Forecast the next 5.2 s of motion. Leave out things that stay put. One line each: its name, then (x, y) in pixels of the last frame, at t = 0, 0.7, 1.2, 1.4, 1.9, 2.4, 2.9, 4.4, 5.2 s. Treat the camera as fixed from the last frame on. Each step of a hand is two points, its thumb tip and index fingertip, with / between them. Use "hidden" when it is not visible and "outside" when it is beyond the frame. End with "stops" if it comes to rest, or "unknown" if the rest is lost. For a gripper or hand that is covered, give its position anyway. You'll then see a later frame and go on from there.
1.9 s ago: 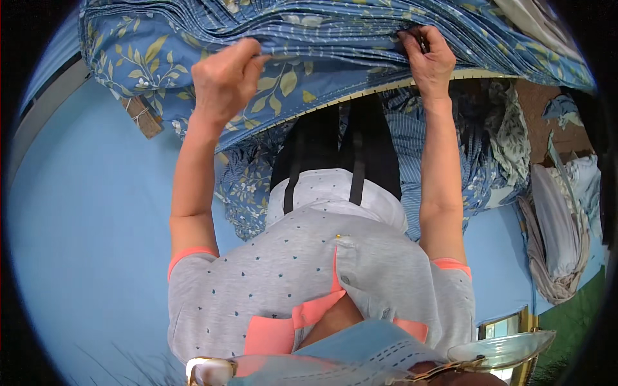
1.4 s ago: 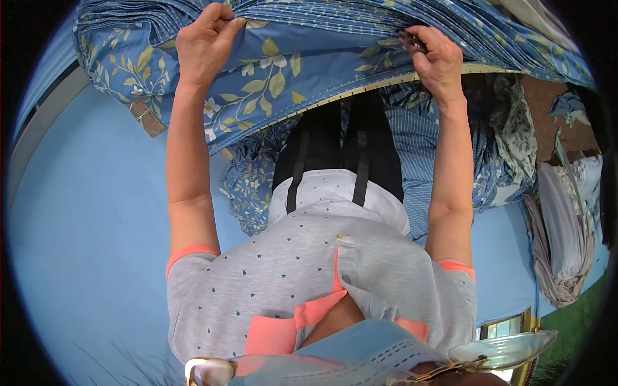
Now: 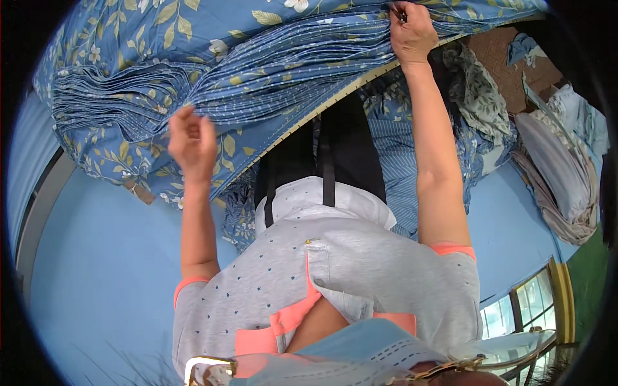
stack of blue floral fabric: (295, 63) (331, 47) (337, 52) (334, 50) (324, 55) (324, 54) (318, 67) (309, 66) (310, 63)
small black thread snips: (401, 15) (395, 25) (409, 50) (394, 60) (384, 40) (386, 39) (362, 49) (353, 77) (401, 112)
left hand: (207, 116)/(196, 108) (324, 56)/(316, 40) (326, 67)/(325, 68) (328, 77)/(330, 76) (310, 52)/(306, 46) (317, 43)/(311, 41) (324, 43)/(321, 40) (306, 70)/(303, 66) (303, 69)/(303, 66)
right hand: (395, 11)/(398, 10) (381, 14)/(386, 11) (388, 42)/(393, 33) (379, 56)/(382, 45) (384, 40)/(379, 31) (383, 38)/(381, 31) (350, 50)/(346, 38) (343, 76)/(340, 63) (385, 101)/(387, 102)

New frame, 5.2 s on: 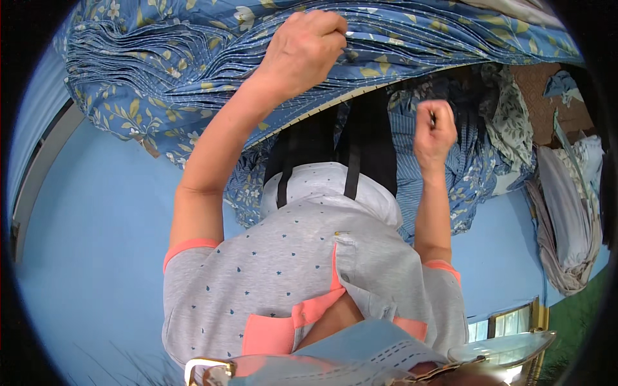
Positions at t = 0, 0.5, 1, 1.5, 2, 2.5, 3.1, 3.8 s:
stack of blue floral fabric: (348, 46) (336, 42) (327, 45) (342, 50) (341, 48) (341, 46) (342, 45) (334, 51)
small black thread snips: (433, 121) (381, 78) (376, 61) (415, 99) (381, 70) (373, 58) (369, 56) (365, 67)
left hand: (338, 51)/(339, 47) (329, 84)/(334, 80) (334, 74)/(332, 71) (348, 59)/(348, 52) (351, 58)/(352, 48) (352, 55)/(352, 52) (352, 55)/(353, 54) (337, 62)/(339, 54)
right hand: (419, 104)/(421, 106) (375, 74)/(374, 59) (370, 57)/(370, 51) (396, 84)/(401, 86) (387, 71)/(390, 51) (379, 65)/(373, 47) (376, 62)/(370, 46) (371, 72)/(368, 53)

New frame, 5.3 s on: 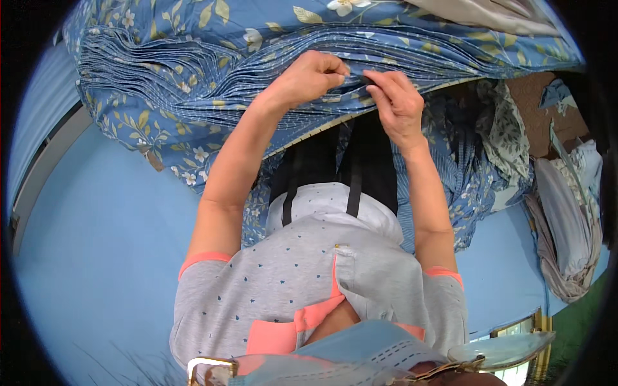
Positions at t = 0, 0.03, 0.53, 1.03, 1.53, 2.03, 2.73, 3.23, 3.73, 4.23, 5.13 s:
stack of blue floral fabric: (338, 66) (340, 64) (351, 57) (343, 58) (344, 58) (353, 52) (341, 53) (334, 57) (340, 54) (347, 53) (348, 55)
small black thread snips: (369, 84) (374, 84) (437, 106) (378, 77) (437, 98) (431, 130) hidden hidden (425, 99) (422, 95) (393, 68)
left hand: (345, 78)/(347, 77) (344, 76)/(346, 75) (349, 93)/(343, 89) (354, 94)/(346, 95) (359, 79)/(357, 72) (373, 75)/(369, 69) (367, 56)/(364, 57) (352, 93)/(347, 95) (368, 65)/(369, 61) stops
right hand: (373, 82)/(368, 68) (381, 82)/(377, 67) (430, 109)/(436, 97) (376, 77)/(377, 64) (419, 80)/(420, 81) (424, 125)/(430, 117) (436, 116)/(438, 106) (435, 102)/(437, 91) (420, 97)/(418, 84) (415, 93)/(415, 80) (394, 77)/(396, 61)

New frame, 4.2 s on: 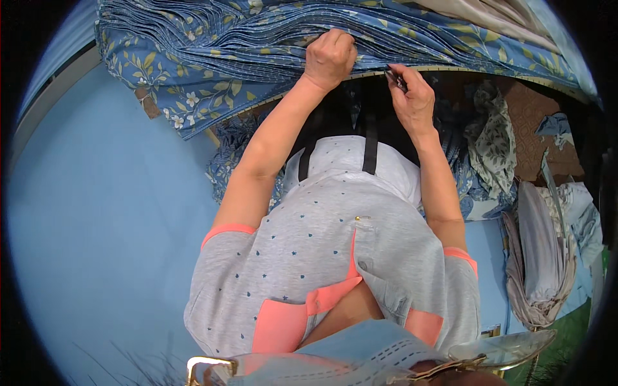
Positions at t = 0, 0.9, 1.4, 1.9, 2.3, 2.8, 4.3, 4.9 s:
stack of blue floral fabric: (333, 34) (333, 35) (333, 36) (333, 35) (312, 44) (312, 44) (386, 36) (390, 40)
small black thread snips: (397, 80) (373, 52) (361, 48) (361, 47) (397, 73) hidden hidden (465, 54)
left hand: (350, 44)/(350, 42) (353, 47)/(348, 42) (350, 46)/(347, 45) (351, 46)/(348, 46) (290, 118)/(286, 118) (295, 82)/(299, 67) (387, 25)/(387, 8) (396, 37)/(399, 27)
right hand: (390, 78)/(392, 66) (373, 60)/(376, 46) (367, 56)/(366, 44) (367, 54)/(365, 45) (390, 75)/(394, 61) (396, 85)/(396, 81) (465, 26)/(457, 34) (452, 43)/(457, 40)

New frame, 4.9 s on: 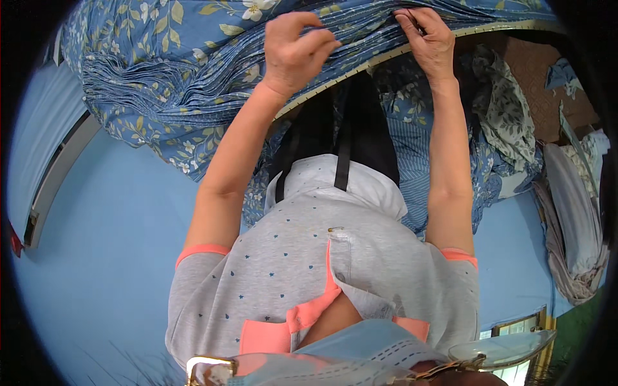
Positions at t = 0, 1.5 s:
stack of blue floral fabric: (333, 43) (307, 47)
left hand: (335, 39)/(331, 28) (355, 54)/(350, 49)

